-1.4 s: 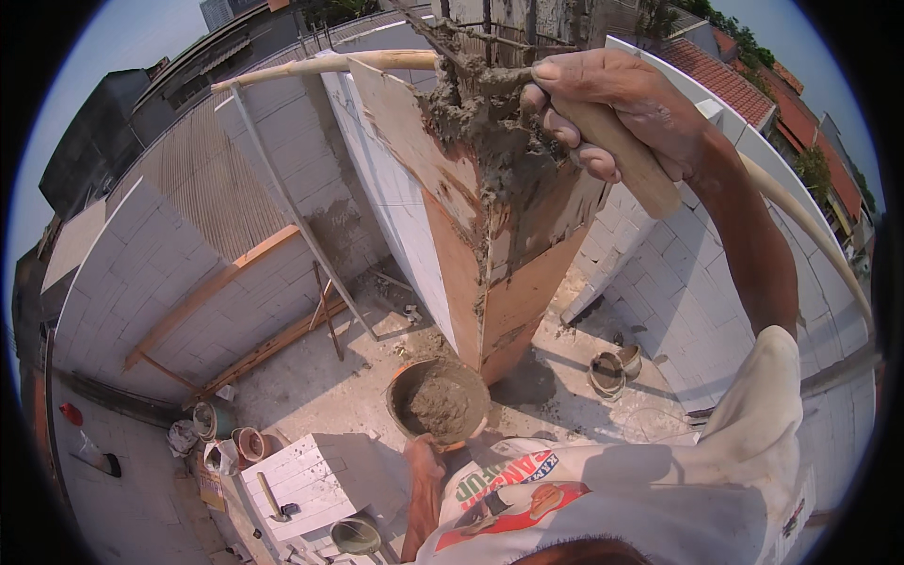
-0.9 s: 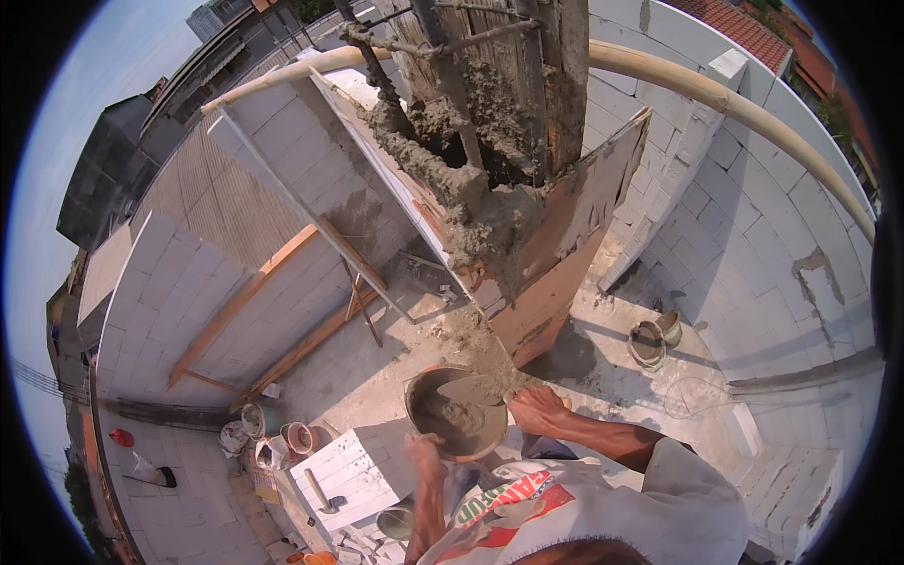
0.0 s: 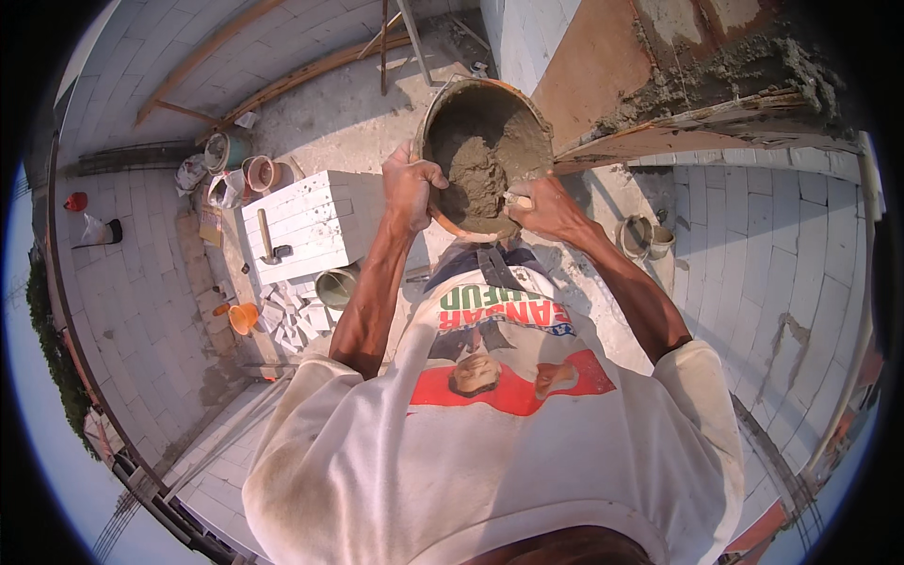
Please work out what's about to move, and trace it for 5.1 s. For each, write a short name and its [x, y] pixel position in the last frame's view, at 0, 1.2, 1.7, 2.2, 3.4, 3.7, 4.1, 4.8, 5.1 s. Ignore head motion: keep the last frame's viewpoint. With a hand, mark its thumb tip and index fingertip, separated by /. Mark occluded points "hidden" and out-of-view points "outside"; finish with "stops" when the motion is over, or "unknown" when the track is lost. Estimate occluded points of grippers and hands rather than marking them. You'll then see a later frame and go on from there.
orange mortar bucket: [482, 158] [479, 164] [501, 143] [511, 130] [464, 151] [484, 155] [500, 138] [487, 113] [488, 109]
wooden-handled steel trowel: [501, 195] hidden [562, 154] [525, 182] hidden hidden [574, 142] [550, 158] [518, 169]
left hand: [439, 178]/[438, 148] [439, 167]/[434, 158] [463, 148]/[455, 133] [460, 136]/[470, 104] [426, 151]/[423, 139] [440, 155]/[436, 139] [458, 145]/[461, 113] [442, 147]/[426, 132] [427, 143]/[420, 119]

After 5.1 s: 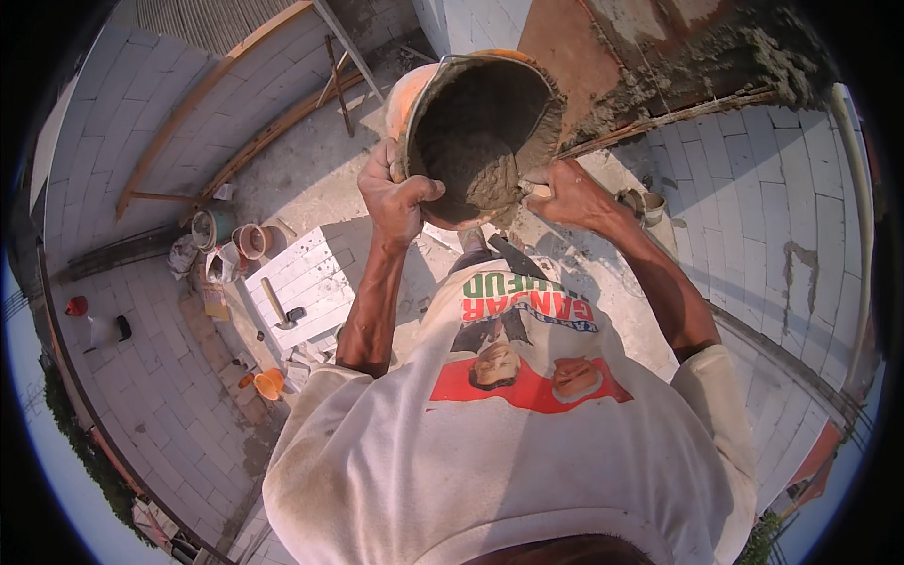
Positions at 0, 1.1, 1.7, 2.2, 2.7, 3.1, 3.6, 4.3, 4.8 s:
orange mortar bucket: [479, 137] [446, 147] [469, 170] [472, 177] [455, 205] [462, 171] [488, 154] [473, 141] [459, 144]
wooden-handled steel trowel: [516, 185] [800, 89] [759, 63] [508, 208] [503, 219] [494, 180] [537, 173] [514, 193] hidden
left hand: [430, 183]/[418, 161] [381, 154]/[385, 141] [435, 181]/[422, 161] [438, 190]/[428, 171] [413, 220]/[408, 208] [420, 203]/[410, 193] [453, 200]/[440, 197] [401, 160]/[399, 153] [394, 161]/[383, 144]
right hand: [536, 200]/[532, 183] [867, 203]/[814, 156] [791, 150]/[763, 121] [522, 243]/[526, 229] [513, 257]/[512, 242] [517, 212]/[512, 199] [551, 183]/[547, 165] [537, 232]/[534, 215] unknown

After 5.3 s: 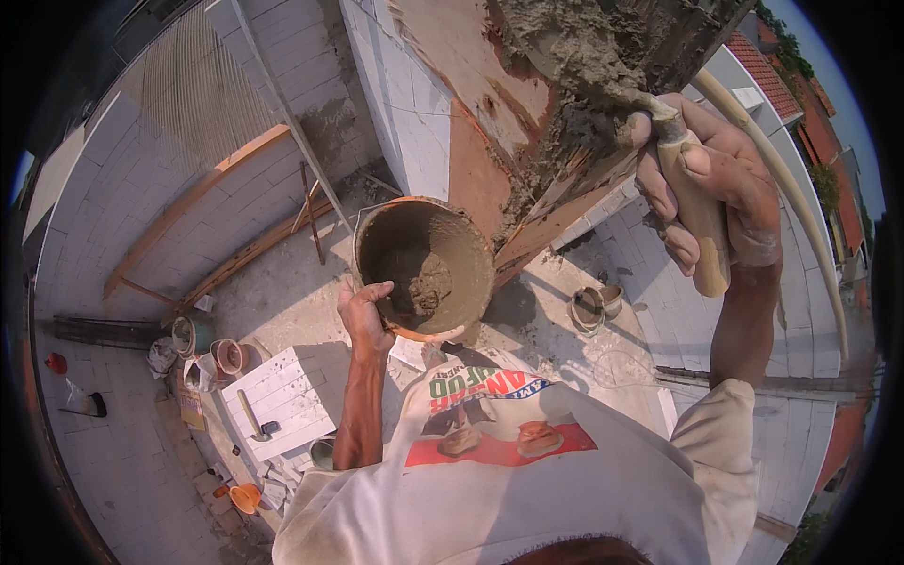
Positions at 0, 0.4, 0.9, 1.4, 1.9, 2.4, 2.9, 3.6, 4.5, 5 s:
orange mortar bucket: [422, 268] [425, 260] [417, 255] [410, 249] [410, 246] [377, 246] [412, 252] [409, 234] [399, 235] [389, 235]
wooden-handled steel trowel: [629, 96] [465, 239] [455, 245] [469, 260] [428, 296] [442, 244] [691, 60] [455, 251] [439, 214] [435, 198]
left hand: [389, 284]/[368, 262] [390, 282]/[377, 256] [380, 278]/[364, 261] [383, 294]/[376, 272] [372, 278]/[353, 283] [322, 253]/[319, 247] [374, 260]/[359, 250] [369, 229]/[355, 230] [358, 226]/[343, 241] [364, 232]/[349, 242]
right hand: [680, 149]/[626, 142] [487, 284]/[480, 260] [480, 284]/[470, 265] [483, 277]/[482, 266] [444, 319]/[448, 317] [479, 291]/[478, 284] [762, 87]/[715, 100] [485, 284]/[484, 274] [464, 255]/[461, 246] [457, 247]/[451, 236]

